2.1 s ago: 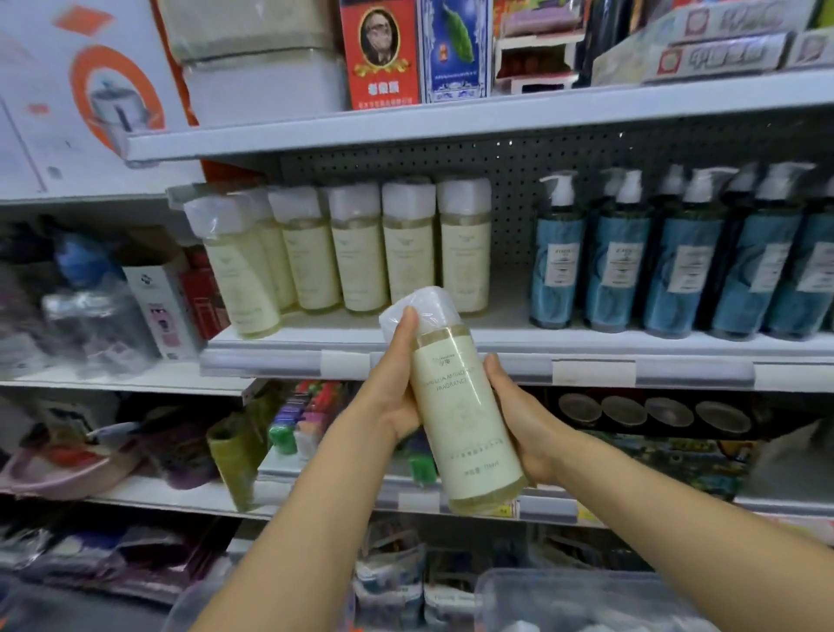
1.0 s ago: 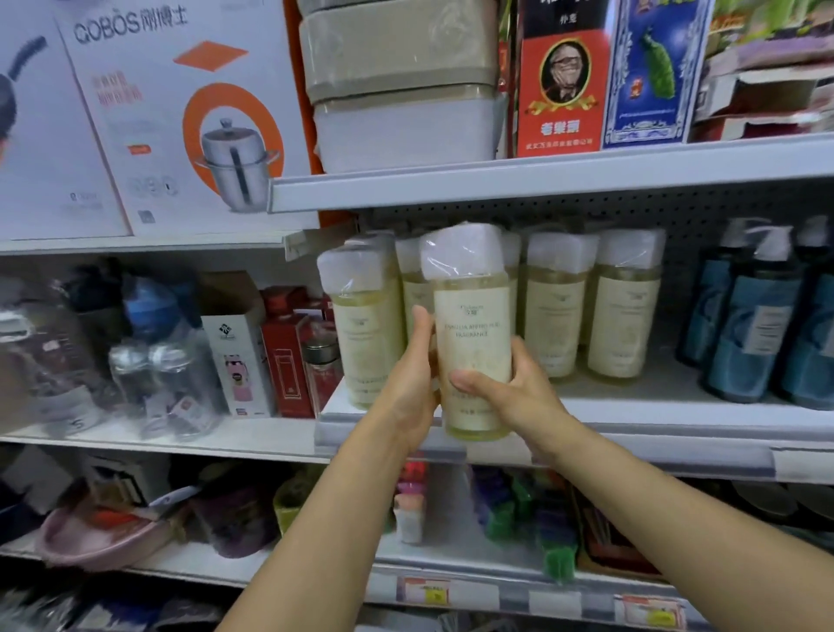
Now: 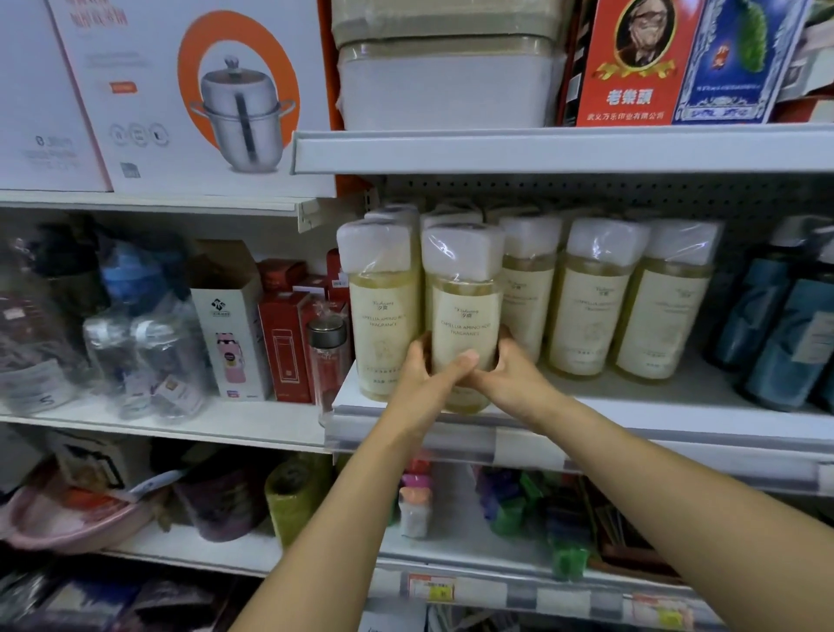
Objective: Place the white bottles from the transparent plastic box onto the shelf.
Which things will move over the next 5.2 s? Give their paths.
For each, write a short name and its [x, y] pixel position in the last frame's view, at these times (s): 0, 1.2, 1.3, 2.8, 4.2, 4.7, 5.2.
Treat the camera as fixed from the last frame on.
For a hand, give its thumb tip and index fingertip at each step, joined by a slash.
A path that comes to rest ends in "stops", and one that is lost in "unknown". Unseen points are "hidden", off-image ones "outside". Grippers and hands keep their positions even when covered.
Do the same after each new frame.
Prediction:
pale yellow bottle with white cap: hidden outside outside outside outside outside [822, 544]
left hand: [473, 358]/[445, 336] [654, 466]/[663, 467] [700, 499]/[705, 499] outside outside outside [720, 422]/[713, 465]
right hand: [442, 375]/[461, 331] [708, 470]/[695, 464] [752, 509]/[739, 501] outside outside outside [799, 586]/[711, 478]

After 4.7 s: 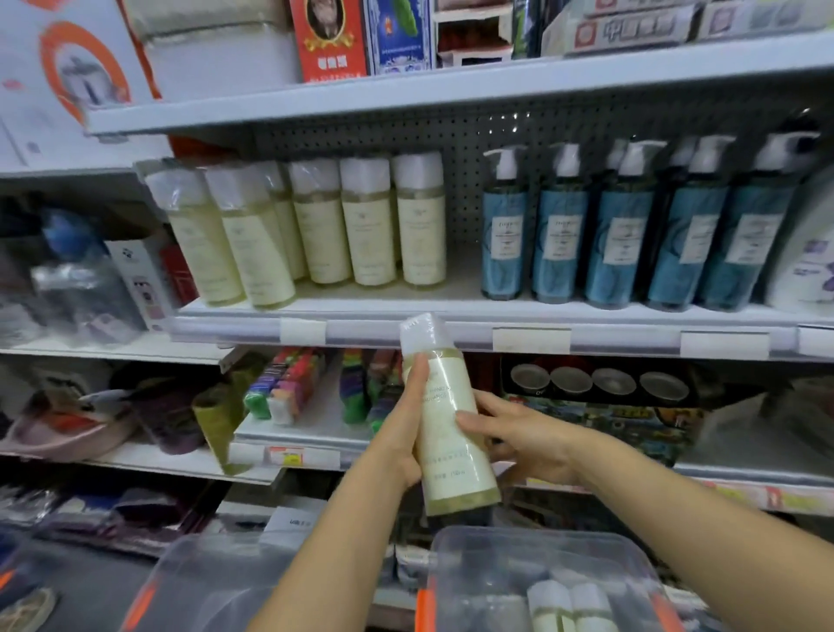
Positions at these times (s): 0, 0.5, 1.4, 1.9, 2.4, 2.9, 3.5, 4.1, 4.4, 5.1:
pale yellow bottle with white cap: [446, 414] [355, 336] [305, 227] [315, 244] [320, 245] [315, 253] stops
pale yellow bottle with white cap: [551, 610] [551, 610] [551, 610] [551, 610] [551, 610] [551, 610] [551, 610] [551, 610] outside outside
left hand: [430, 358]/[463, 391] [334, 277]/[379, 320] [271, 202]/[319, 220] [277, 225]/[316, 238] [274, 232]/[315, 243] [281, 262]/[289, 262] [458, 396]/[470, 399] [523, 584]/[537, 597] [530, 626]/outside [517, 613]/outside
right hand: [452, 421]/[449, 396] [335, 359]/[355, 321] [282, 263]/[318, 227] [288, 273]/[319, 240] [294, 282]/[328, 252] [356, 285]/[364, 255] [511, 425]/[507, 425] outside/[586, 631] outside outside

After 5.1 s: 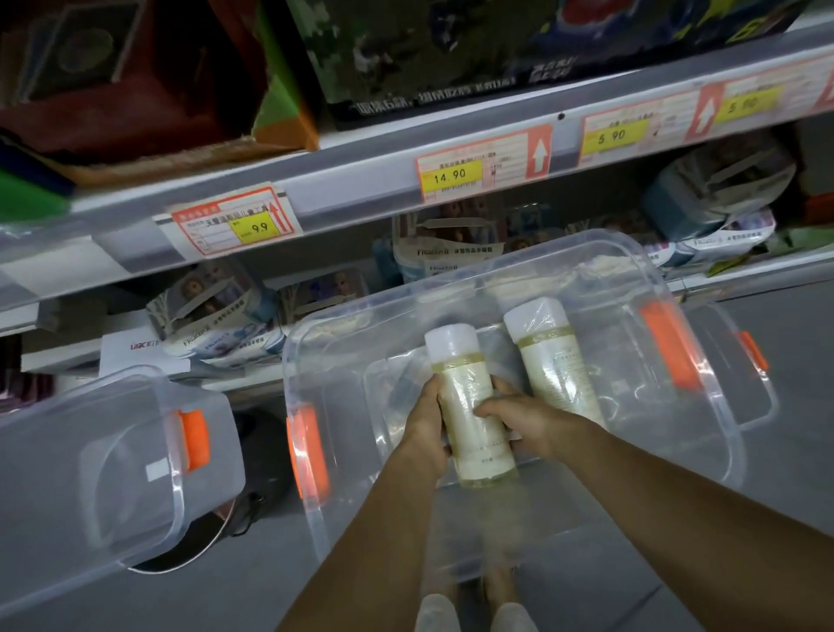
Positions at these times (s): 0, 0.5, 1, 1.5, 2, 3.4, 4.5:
pale yellow bottle with white cap: [469, 405] [461, 417] [445, 389] hidden hidden hidden hidden
left hand: [446, 372]/[470, 394] [456, 355]/[459, 387] [411, 226]/[421, 286] unknown
right hand: [476, 416]/[474, 384] [478, 395]/[467, 383] [481, 268]/[396, 342] unknown

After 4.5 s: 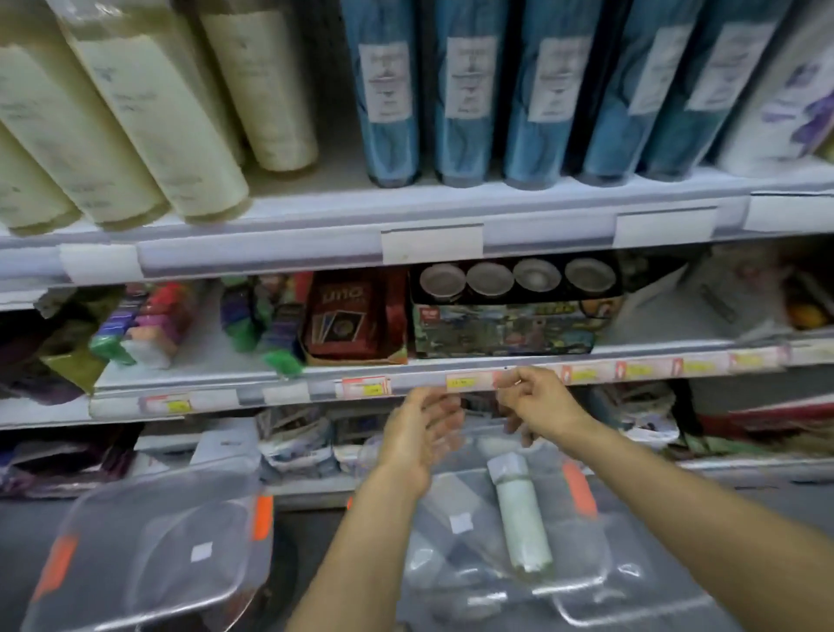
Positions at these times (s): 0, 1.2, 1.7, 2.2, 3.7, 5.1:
pale yellow bottle with white cap: [520, 513] [519, 508] [512, 506] [478, 473] [265, 248] [247, 78]
left hand: [437, 391]/[451, 396] [492, 485]/[512, 499] [479, 469]/[501, 486] [432, 413]/[464, 439] [176, 128]/[269, 170] [165, 63]/[217, 76]
right hand: [504, 395]/[498, 391] [498, 523]/[536, 517] [505, 499]/[509, 513] [482, 453]/[461, 491] [270, 320]/[294, 264] [237, 177]/[300, 130]

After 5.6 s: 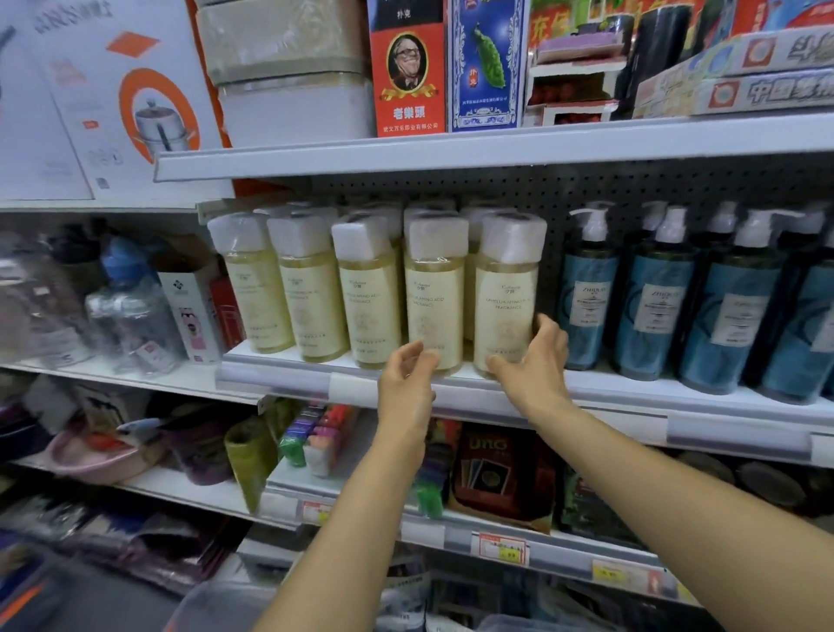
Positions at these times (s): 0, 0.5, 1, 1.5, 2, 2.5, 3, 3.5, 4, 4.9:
pale yellow bottle with white cap: [370, 293] [370, 293] [363, 289] [358, 286] stops
pale yellow bottle with white cap: [254, 284] [254, 284] [248, 279] [252, 276] [258, 272] [270, 275] [268, 274] [269, 275] [272, 275] [265, 276]
left hand: [433, 349]/[427, 341] [312, 329]/[294, 311] [278, 305]/[244, 276] [294, 317]/[234, 273] [298, 308]/[251, 264] [299, 307]/[273, 277] [290, 298]/[269, 273] [297, 309]/[272, 275] [290, 299]/[270, 275] [399, 327]/[367, 285]
right hand: [488, 360]/[533, 318] [342, 352]/[383, 296] [324, 325]/[400, 297] [307, 322]/[376, 296] [305, 313]/[367, 288] [322, 310]/[381, 283] [332, 307]/[380, 286] [331, 309]/[367, 283] [336, 312]/[377, 288] [445, 309]/[457, 280]

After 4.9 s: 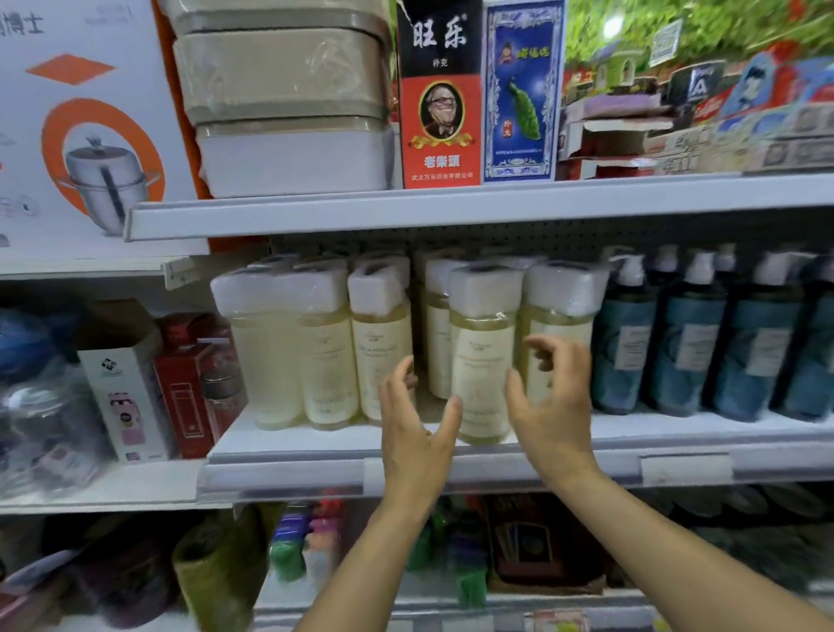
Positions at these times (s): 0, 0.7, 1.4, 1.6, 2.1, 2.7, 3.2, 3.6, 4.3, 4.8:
pale yellow bottle with white cap: [482, 353] [466, 351] [458, 348] [465, 345] [446, 346] [442, 345] [446, 345] [455, 341] [447, 342] [449, 345]
pale yellow bottle with white cap: [560, 339] [530, 349] [524, 345] [523, 345] [502, 343] [501, 343] [500, 343] [497, 344] stops
left hand: [457, 396]/[413, 351] [500, 379]/[438, 338] [490, 376]/[440, 338] [490, 369]/[430, 324] [467, 377]/[409, 328] [483, 374]/[395, 335] [511, 368]/[398, 337] [535, 359]/[400, 340] [514, 363]/[396, 344] [518, 361]/[396, 343]
right hand: [512, 371]/[530, 339] [506, 394]/[547, 362] [504, 383]/[509, 348] [503, 380]/[504, 347] [482, 384]/[486, 345] [488, 362]/[489, 355] [536, 317]/[488, 357] [540, 309]/[487, 356] [524, 293]/[506, 304] [531, 307]/[475, 350]

